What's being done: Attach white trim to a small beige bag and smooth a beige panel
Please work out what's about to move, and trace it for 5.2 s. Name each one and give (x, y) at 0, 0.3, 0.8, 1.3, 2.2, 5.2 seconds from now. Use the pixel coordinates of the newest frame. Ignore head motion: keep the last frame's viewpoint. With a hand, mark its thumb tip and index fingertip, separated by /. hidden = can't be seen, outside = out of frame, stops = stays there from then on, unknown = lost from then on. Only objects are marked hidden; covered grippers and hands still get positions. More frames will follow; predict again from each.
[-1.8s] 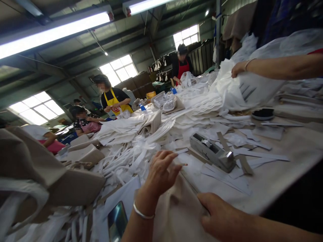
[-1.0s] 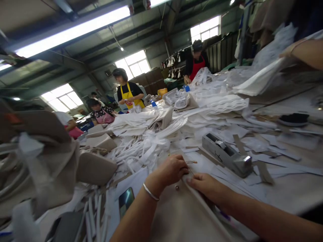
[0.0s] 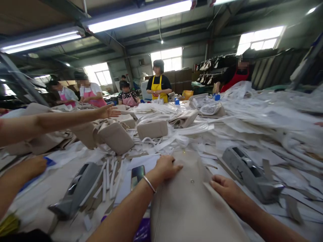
beige leather bag with flap and gold clasp: (189, 203) (191, 202) (192, 196) (193, 194) (197, 193) (178, 184)
left hand: (182, 166)/(175, 164) (172, 148)/(170, 157) (174, 176)/(164, 168) (176, 197)/(173, 178) (191, 182)/(186, 182) (173, 186)/(181, 189)
right hand: (207, 181)/(207, 187) (210, 181)/(209, 186) (209, 183)/(208, 187) (210, 182)/(208, 177) (208, 181)/(206, 177) (169, 155)/(170, 155)

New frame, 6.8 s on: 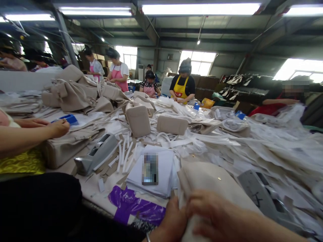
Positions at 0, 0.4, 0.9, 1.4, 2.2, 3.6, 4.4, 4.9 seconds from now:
beige leather bag with flap and gold clasp: (216, 195) (212, 197) (210, 192) (210, 200) (213, 206) (221, 216) (216, 212) (215, 211)
left hand: (192, 203)/(189, 199) (185, 187)/(184, 182) (200, 187)/(197, 179) (210, 215)/(200, 204) (192, 205)/(193, 202) (206, 196)/(199, 189) (220, 202)/(210, 178) (220, 206)/(207, 174)
right hand: (190, 214)/(188, 211) (190, 168)/(188, 166) (191, 168)/(192, 169) (186, 167)/(191, 169) (187, 166)/(191, 169) (221, 202)/(219, 183) (224, 203)/(221, 185) (219, 197)/(217, 198)

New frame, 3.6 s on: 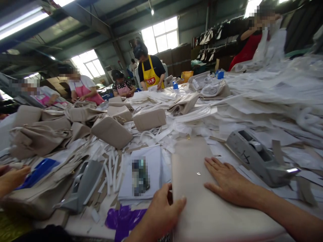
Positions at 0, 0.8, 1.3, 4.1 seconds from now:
beige leather bag with flap and gold clasp: (207, 200) (205, 195) (204, 195) (199, 164)
left hand: (182, 194)/(179, 184) (202, 188)/(193, 163) (204, 192)/(190, 159) (200, 183)/(203, 172)
right hand: (207, 184)/(204, 163) (209, 183)/(205, 165) (204, 179)/(204, 180) (226, 164)/(220, 167)

